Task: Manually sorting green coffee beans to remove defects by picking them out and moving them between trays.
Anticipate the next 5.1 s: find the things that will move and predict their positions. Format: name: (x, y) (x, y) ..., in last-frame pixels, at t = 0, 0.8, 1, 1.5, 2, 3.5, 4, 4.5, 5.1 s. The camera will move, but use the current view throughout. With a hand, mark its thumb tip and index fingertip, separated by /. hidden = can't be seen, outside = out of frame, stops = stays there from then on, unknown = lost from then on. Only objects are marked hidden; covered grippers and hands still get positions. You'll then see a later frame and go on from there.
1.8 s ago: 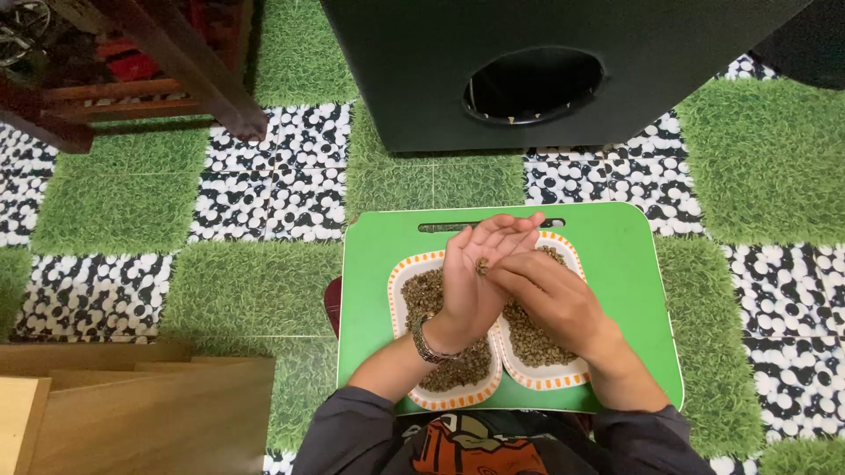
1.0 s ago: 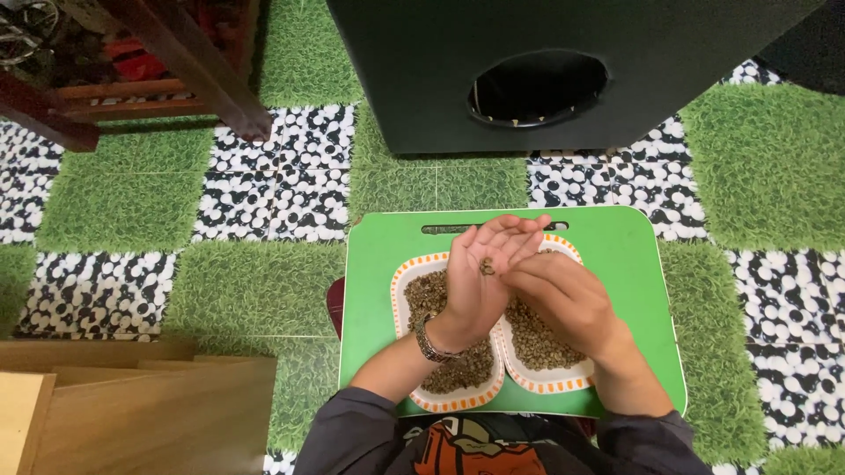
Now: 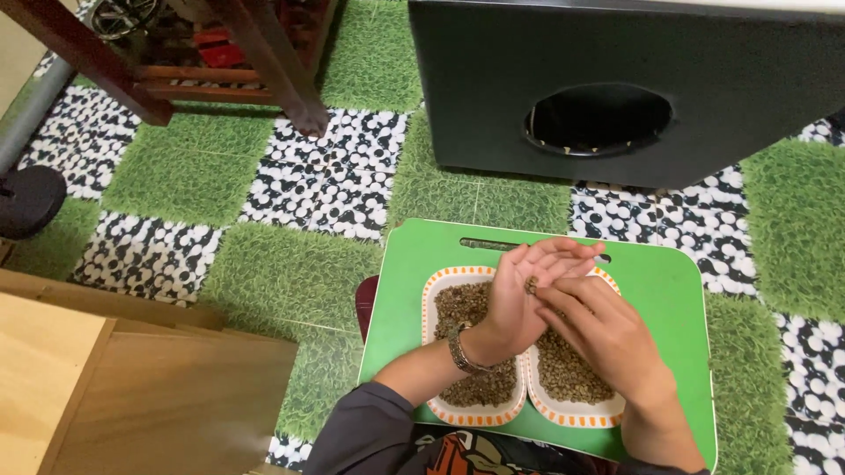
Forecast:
small handful of green coffee beans: (531, 285) (534, 292) (532, 291) (527, 286) hidden (535, 295) (543, 304) hidden hidden
left hand: (528, 243)/(578, 244) (535, 250)/(583, 249) (531, 248)/(579, 246) (521, 241)/(565, 241) (536, 257)/(588, 258) (532, 252)/(574, 249) (539, 256)/(586, 258) (552, 266)/(601, 271) (544, 259)/(595, 260)
right hand: (541, 311)/(541, 290) (545, 311)/(545, 293) (554, 312)/(551, 295) (602, 324)/(600, 309) (536, 324)/(536, 294) (601, 337)/(592, 318) (592, 335)/(595, 308) (548, 327)/(542, 297) (555, 334)/(540, 309)

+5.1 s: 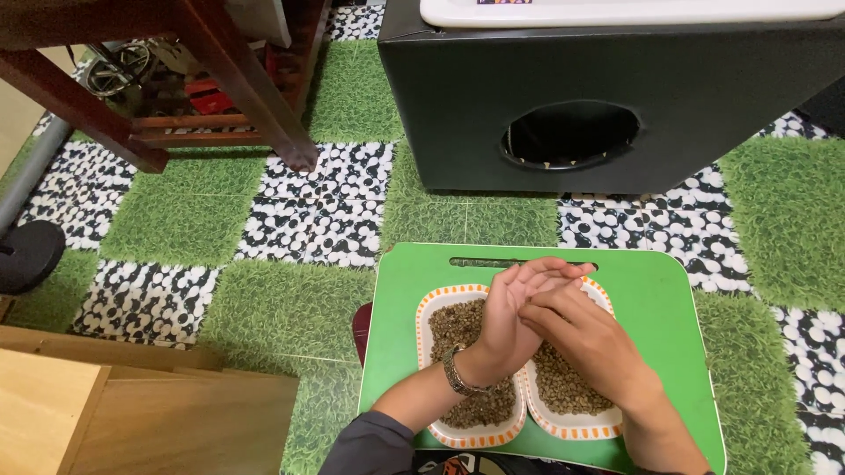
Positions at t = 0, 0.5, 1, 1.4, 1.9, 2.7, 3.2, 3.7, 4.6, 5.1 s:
small handful of green coffee beans: hidden (521, 307) (522, 311) (511, 304) (498, 295) (523, 312) hidden hidden (482, 286) (499, 297)
left hand: (519, 265)/(566, 262) (515, 262)/(560, 260) (514, 264)/(562, 263) (527, 272)/(575, 276) (488, 250)/(525, 244) (518, 265)/(563, 261) (515, 263)/(563, 262) (513, 262)/(559, 263) (474, 246)/(511, 238) (484, 253)/(534, 245)
right hand: (535, 336)/(518, 313) (533, 338)/(519, 317) (537, 340)/(525, 318) (534, 330)/(523, 312) (572, 337)/(563, 320) (525, 327)/(519, 291) (523, 306)/(516, 299) (522, 305)/(513, 303) (580, 322)/(584, 299) (523, 319)/(519, 300)

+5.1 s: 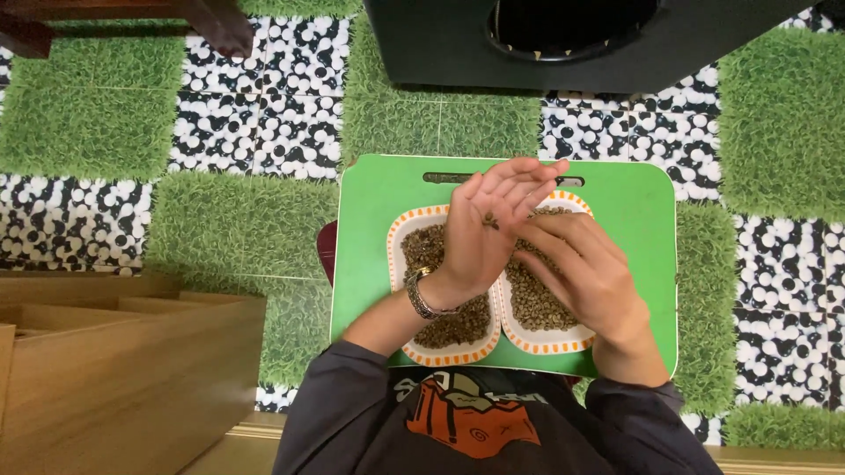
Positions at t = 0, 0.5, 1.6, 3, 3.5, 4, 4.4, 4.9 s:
small handful of green coffee beans: (490, 220) hidden hidden hidden hidden (506, 229) (503, 227) hidden
left hand: (474, 167)/(537, 157) (506, 180)/(568, 176) (539, 199)/(593, 197) (550, 209)/(588, 207) (534, 206)/(577, 206) (489, 177)/(549, 170) (483, 173)/(545, 167) (503, 180)/(562, 171)
right hand: (519, 248)/(516, 228) (510, 233)/(504, 223) (525, 251)/(524, 231) (532, 253)/(529, 235) (525, 255)/(520, 230) (524, 227)/(522, 221) (546, 234)/(546, 217) (517, 234)/(516, 226)

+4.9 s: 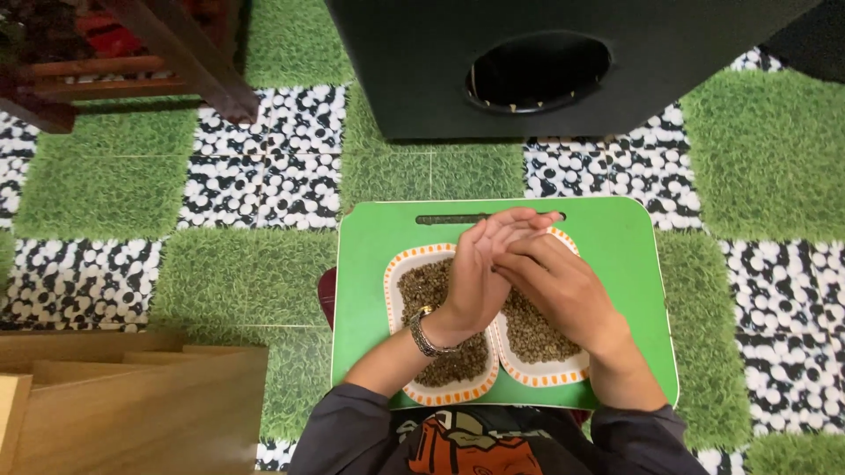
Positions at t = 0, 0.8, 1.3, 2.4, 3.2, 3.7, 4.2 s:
left hand: (483, 217)/(535, 207) (489, 219)/(543, 209) (486, 215)/(539, 206) (515, 225)/(553, 221) (534, 247)/(558, 247) (539, 244)/(554, 237) (547, 275)/(556, 260)
right hand: (498, 265)/(497, 258) (493, 267)/(490, 264) (497, 268)/(492, 265) (506, 285)/(503, 267) (531, 284)/(533, 273) (563, 266)/(561, 257) (573, 263)/(577, 260)

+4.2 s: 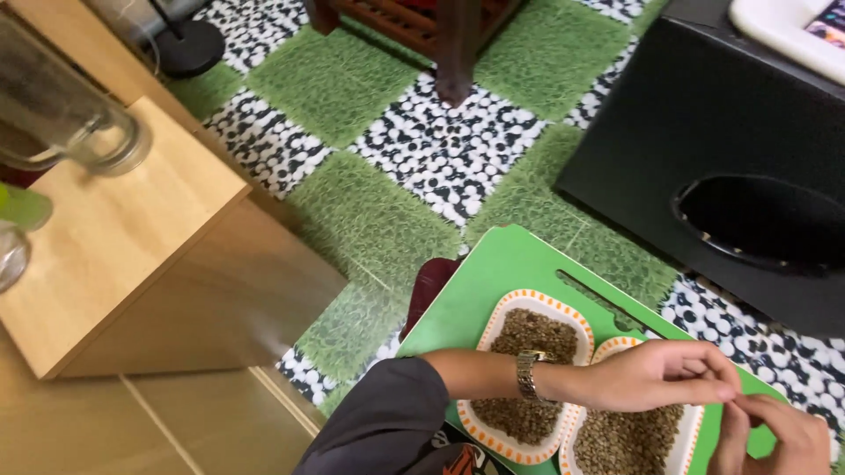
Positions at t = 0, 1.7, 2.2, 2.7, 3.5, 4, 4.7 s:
left hand: (714, 397)/(734, 390) (721, 396)/(738, 398) (726, 395)/(743, 400) (725, 394)/(740, 400) (730, 397)/(734, 399) (710, 435)/(709, 432) (669, 406)/(649, 405)

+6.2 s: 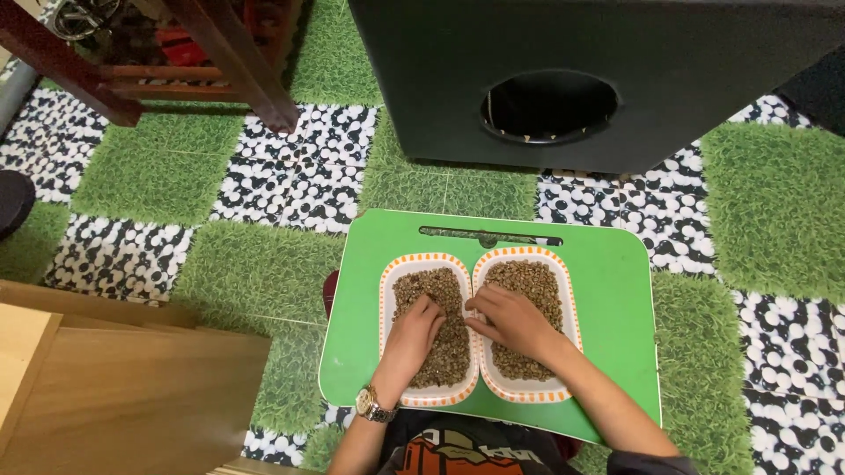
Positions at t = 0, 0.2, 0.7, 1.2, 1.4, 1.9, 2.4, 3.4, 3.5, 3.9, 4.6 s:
left hand: (442, 315)/(441, 318) (442, 318)/(443, 320) (475, 338)/(472, 335) (480, 331)/(477, 328) (478, 328)/(480, 323) (484, 323)/(492, 321) (488, 327)/(487, 325) (437, 298)/(431, 284) (442, 297)/(439, 282) (426, 302)/(440, 283) (427, 305)/(444, 293)
right hand: (467, 317)/(471, 309) (470, 320)/(478, 316) (478, 330)/(486, 329) (487, 332)/(491, 326) (491, 331)/(494, 324) (491, 324)/(493, 321) (494, 317)/(492, 318) (496, 320)/(499, 328) stops

